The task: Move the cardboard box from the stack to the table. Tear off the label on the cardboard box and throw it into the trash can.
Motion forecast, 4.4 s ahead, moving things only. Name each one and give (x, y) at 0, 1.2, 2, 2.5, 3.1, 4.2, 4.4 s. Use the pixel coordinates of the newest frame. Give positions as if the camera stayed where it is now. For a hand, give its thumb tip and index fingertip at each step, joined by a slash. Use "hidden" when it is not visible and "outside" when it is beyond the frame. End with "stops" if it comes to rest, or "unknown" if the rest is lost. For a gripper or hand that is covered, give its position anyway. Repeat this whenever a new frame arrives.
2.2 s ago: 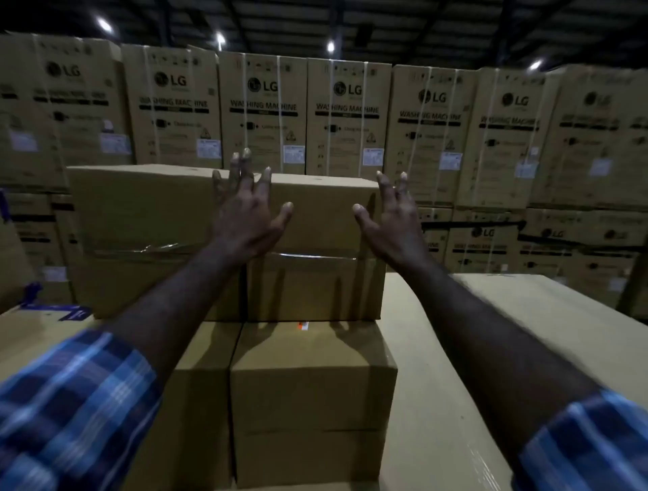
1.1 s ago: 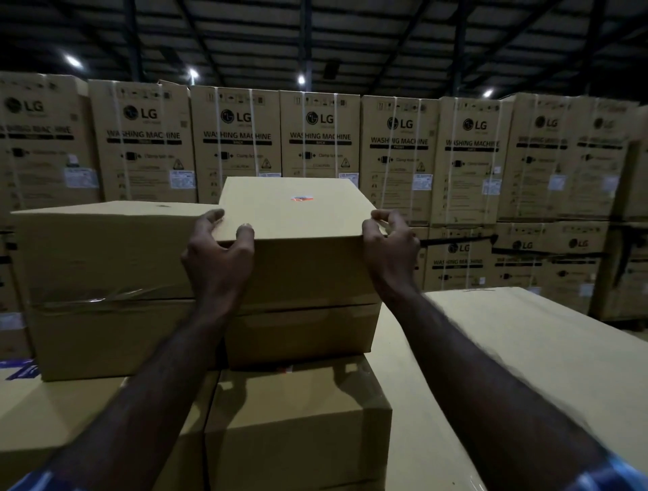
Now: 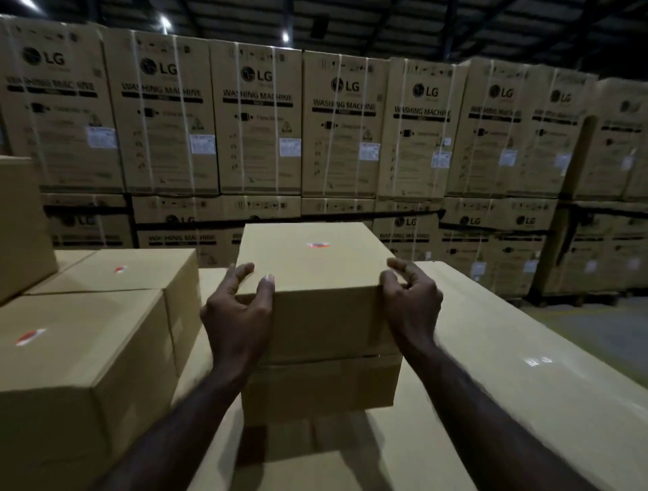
small brown cardboard box: (319, 319) (356, 387) (355, 386) (356, 384) (354, 385) (359, 384) (360, 383)
small orange and white label: (319, 245) (319, 245) (319, 245) (319, 245) (348, 312) (346, 308) (345, 308)
left hand: (269, 273)/(250, 259) (336, 335)/(317, 310) stops
right hand: (386, 269)/(390, 256) (370, 329)/(374, 316) (365, 317)/(357, 309) (364, 316)/(362, 290) (342, 320)/(336, 308) (348, 320)/(345, 309) (356, 317)/(342, 304)

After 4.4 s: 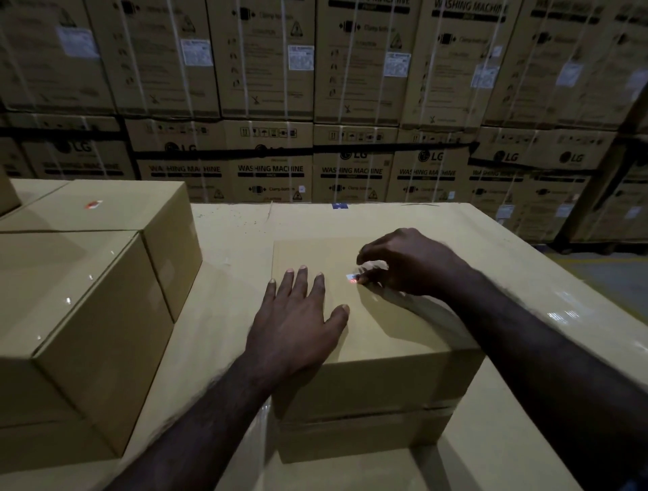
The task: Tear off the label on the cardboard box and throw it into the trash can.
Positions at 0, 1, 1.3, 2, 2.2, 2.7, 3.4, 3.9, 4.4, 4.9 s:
right hand: (369, 275)/(352, 258) (351, 277)/(348, 257) (348, 274)/(346, 259) (347, 279)/(347, 257) (355, 274)/(344, 252) (350, 276)/(347, 255) (365, 282)/(366, 239) (356, 277)/(366, 236) (345, 279)/(347, 249) (357, 268)/(354, 258)

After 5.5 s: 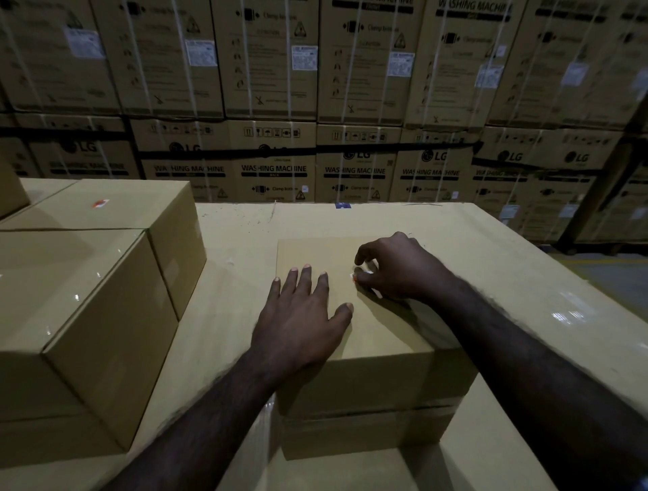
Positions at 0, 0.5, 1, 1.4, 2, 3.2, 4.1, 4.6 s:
small orange and white label: (356, 275) (358, 276) (362, 280) (361, 280) (360, 279) (358, 280) (359, 280) (389, 254)
right hand: (353, 274)/(354, 259) (358, 275)/(359, 263) (371, 278)/(357, 273) (366, 278)/(355, 267) (365, 277)/(353, 262) (363, 275)/(342, 264) (359, 276)/(345, 269) (386, 242)/(378, 246)

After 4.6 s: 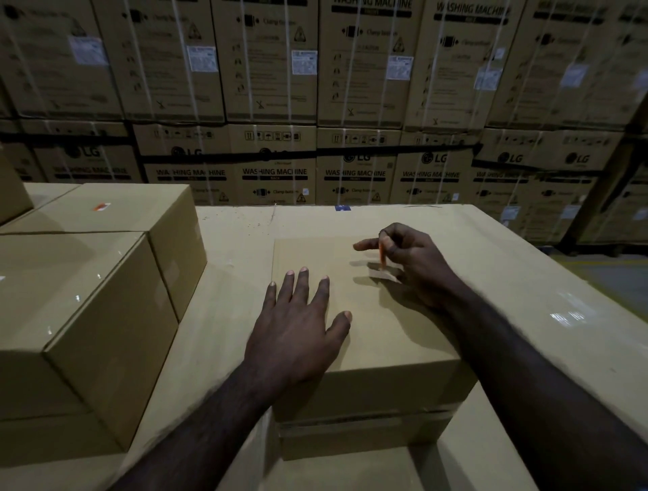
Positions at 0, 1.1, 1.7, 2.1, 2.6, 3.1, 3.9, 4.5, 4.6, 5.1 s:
small brown cardboard box: (364, 350) (363, 349) (362, 350) (364, 351) (358, 349) (368, 365) stops
small orange and white label: (383, 254) hidden hidden (405, 278) (453, 291) (492, 317) outside hidden hidden hidden
left hand: (348, 311)/(327, 270) (347, 309)/(326, 268) (346, 308)/(325, 269) (343, 306)/(325, 267) (319, 301)/(302, 270) (405, 367)/(381, 300) outside unknown
right hand: (380, 242)/(372, 247) (368, 279)/(367, 279) (378, 267)/(377, 269) (411, 261)/(405, 266) (471, 283)/(463, 281) (523, 316)/(518, 312) outside unknown

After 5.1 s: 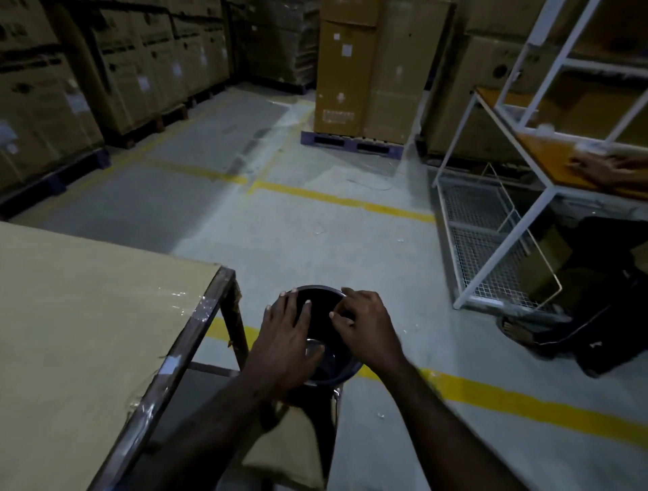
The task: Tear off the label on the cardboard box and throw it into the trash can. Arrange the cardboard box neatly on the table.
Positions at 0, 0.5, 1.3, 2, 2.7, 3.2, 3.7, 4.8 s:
left hand: (324, 341)/(307, 297) (312, 333)/(301, 299) (314, 335)/(300, 306) (311, 329)/(298, 295) (252, 359)/(204, 307) unknown
right hand: (334, 317)/(338, 318) (326, 316)/(328, 320) (327, 312)/(325, 315) (326, 309)/(324, 301) (273, 327)/(258, 296) unknown

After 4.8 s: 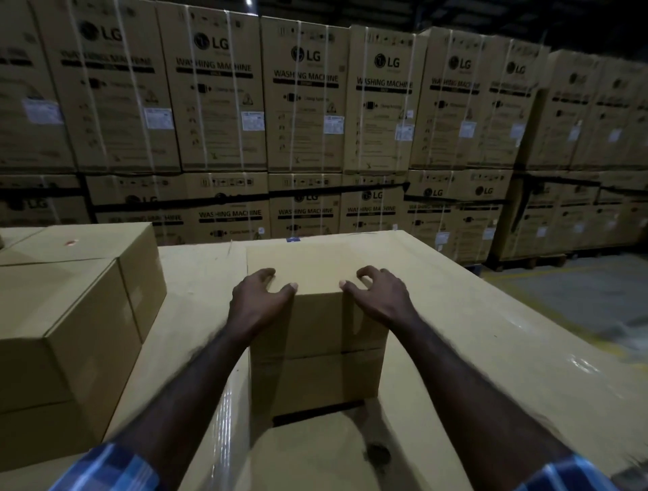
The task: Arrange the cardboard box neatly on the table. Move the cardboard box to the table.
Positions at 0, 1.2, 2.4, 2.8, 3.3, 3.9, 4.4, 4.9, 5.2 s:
small brown cardboard box: (317, 324) (483, 270) (454, 268) (448, 263) (448, 263) (448, 263) hidden hidden hidden
left hand: (295, 284)/(272, 267) (514, 236)/(483, 226) (477, 240)/(457, 236) (484, 236)/(466, 220) (411, 230)/(391, 199) (122, 243)/(83, 189) outside outside outside
right hand: (342, 281)/(359, 274) (534, 237)/(533, 233) (502, 235)/(500, 230) (498, 226)/(497, 220) (424, 214)/(424, 206) (160, 222)/(170, 204) outside outside outside

